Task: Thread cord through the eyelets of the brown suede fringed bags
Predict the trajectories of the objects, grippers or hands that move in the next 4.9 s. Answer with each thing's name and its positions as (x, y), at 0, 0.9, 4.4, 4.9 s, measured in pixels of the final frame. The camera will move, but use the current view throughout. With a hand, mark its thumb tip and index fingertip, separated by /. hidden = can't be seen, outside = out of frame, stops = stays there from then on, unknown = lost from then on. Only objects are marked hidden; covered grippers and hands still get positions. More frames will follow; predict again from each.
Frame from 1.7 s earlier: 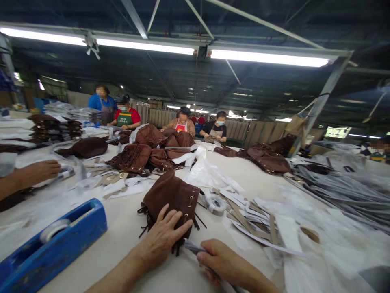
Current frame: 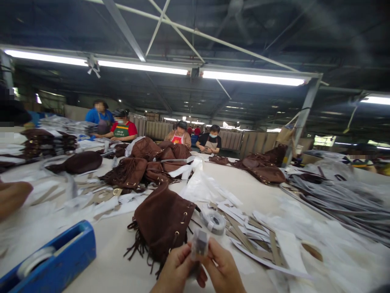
grey plastic-wrapped strap: (199, 245) (198, 274) hidden hidden
left hand: (199, 252)/(204, 266) (196, 276)/(200, 276) unknown
right hand: (196, 251)/(192, 257) (198, 289)/(186, 277) (246, 238)/(245, 235) (246, 227)/(243, 231)

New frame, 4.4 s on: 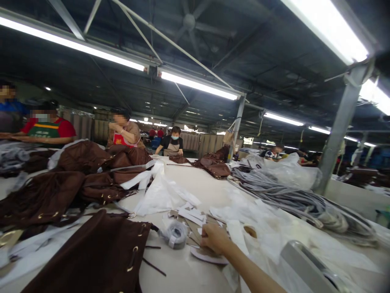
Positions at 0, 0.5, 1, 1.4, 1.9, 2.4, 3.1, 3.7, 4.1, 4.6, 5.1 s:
grey plastic-wrapped strap: hidden hidden outside (145, 290) (136, 288) outside outside outside outside outside outside
white and tan cardboard strip: hidden (204, 232) (197, 248) outside (155, 290) outside (144, 290) outside outside outside outside
right hand: (205, 241)/(204, 238) (205, 230)/(202, 235) (194, 258)/(199, 263) outside (157, 284)/outside outside outside outside outside outside outside

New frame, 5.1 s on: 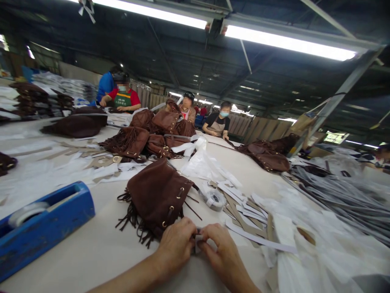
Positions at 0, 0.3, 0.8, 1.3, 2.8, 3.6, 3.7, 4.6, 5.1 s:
left hand: (188, 242)/(195, 242) (190, 242)/(195, 243) (189, 243)/(197, 244) (188, 244)/(193, 243) (194, 242)/(196, 249) (191, 237)/(194, 247) stops
right hand: (203, 242)/(203, 245) (202, 243)/(203, 246) (202, 244)/(204, 246) (200, 244)/(198, 241) (203, 238)/(200, 231) (203, 236)/(195, 244) (202, 238)/(194, 244) (198, 249)/(196, 256) (195, 240)/(195, 248)

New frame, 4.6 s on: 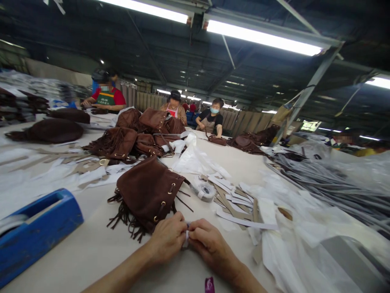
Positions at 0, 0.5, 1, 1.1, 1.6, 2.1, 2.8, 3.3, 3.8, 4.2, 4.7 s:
grey plastic-wrapped strap: (186, 230) (187, 229) (185, 211) (184, 210) (185, 210) (185, 210) (179, 203) (184, 214) (183, 214) (186, 214) hidden
white and tan cardboard strip: (186, 239) (187, 239) (186, 216) (185, 216) (186, 216) (185, 216) (180, 207) (184, 217) (183, 217) (182, 213) (184, 225)
left hand: (183, 232)/(185, 241) (186, 230)/(185, 240) (184, 212)/(182, 221) (184, 212)/(182, 222) (185, 213)/(180, 223) (185, 212)/(180, 222) (181, 206)/(175, 215) (185, 213)/(175, 219) (181, 225)/(187, 224) (187, 216)/(191, 227) (187, 220)/(187, 229)
right hand: (190, 239)/(189, 246) (188, 232)/(188, 239) (190, 221)/(192, 232) (190, 221)/(190, 232) (189, 217)/(188, 230) (185, 217)/(187, 226) (174, 251)/(178, 259) (187, 223)/(181, 203) (185, 220)/(180, 210) (186, 222)/(183, 208) (187, 215)/(188, 226)

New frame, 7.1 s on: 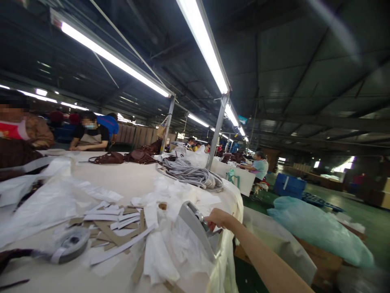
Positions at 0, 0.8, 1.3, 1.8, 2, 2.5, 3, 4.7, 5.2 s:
right hand: (203, 220)/(205, 223) (196, 270)/(208, 281) outside outside outside outside outside unknown

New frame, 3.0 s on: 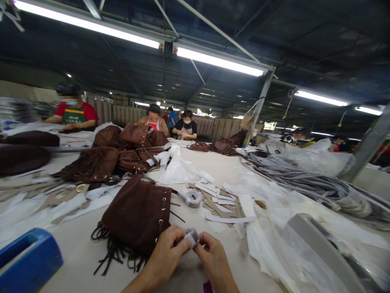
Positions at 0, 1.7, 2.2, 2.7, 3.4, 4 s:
grey plastic-wrapped strap: (191, 238) (192, 247) (194, 248) (192, 251) (193, 246) (193, 245)
white and tan cardboard strip: (190, 240) (193, 255) (195, 257) (194, 259) (196, 251) hidden
left hand: (191, 240)/(183, 250) (190, 261)/(196, 255) (186, 248)/(195, 255) (186, 250)/(198, 257) (189, 242)/(189, 252) (185, 240)/(187, 254)

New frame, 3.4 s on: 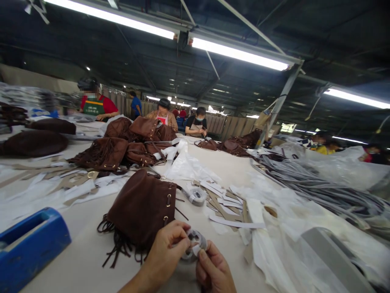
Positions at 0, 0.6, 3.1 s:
brown suede fringed bag: (142, 208) (142, 208) (142, 195)
left hand: (190, 240)/(189, 251) (186, 237)/(187, 252) (129, 197)/(139, 198)
right hand: (200, 250)/(196, 253) (193, 244)/(192, 250) (182, 237)/(179, 242)

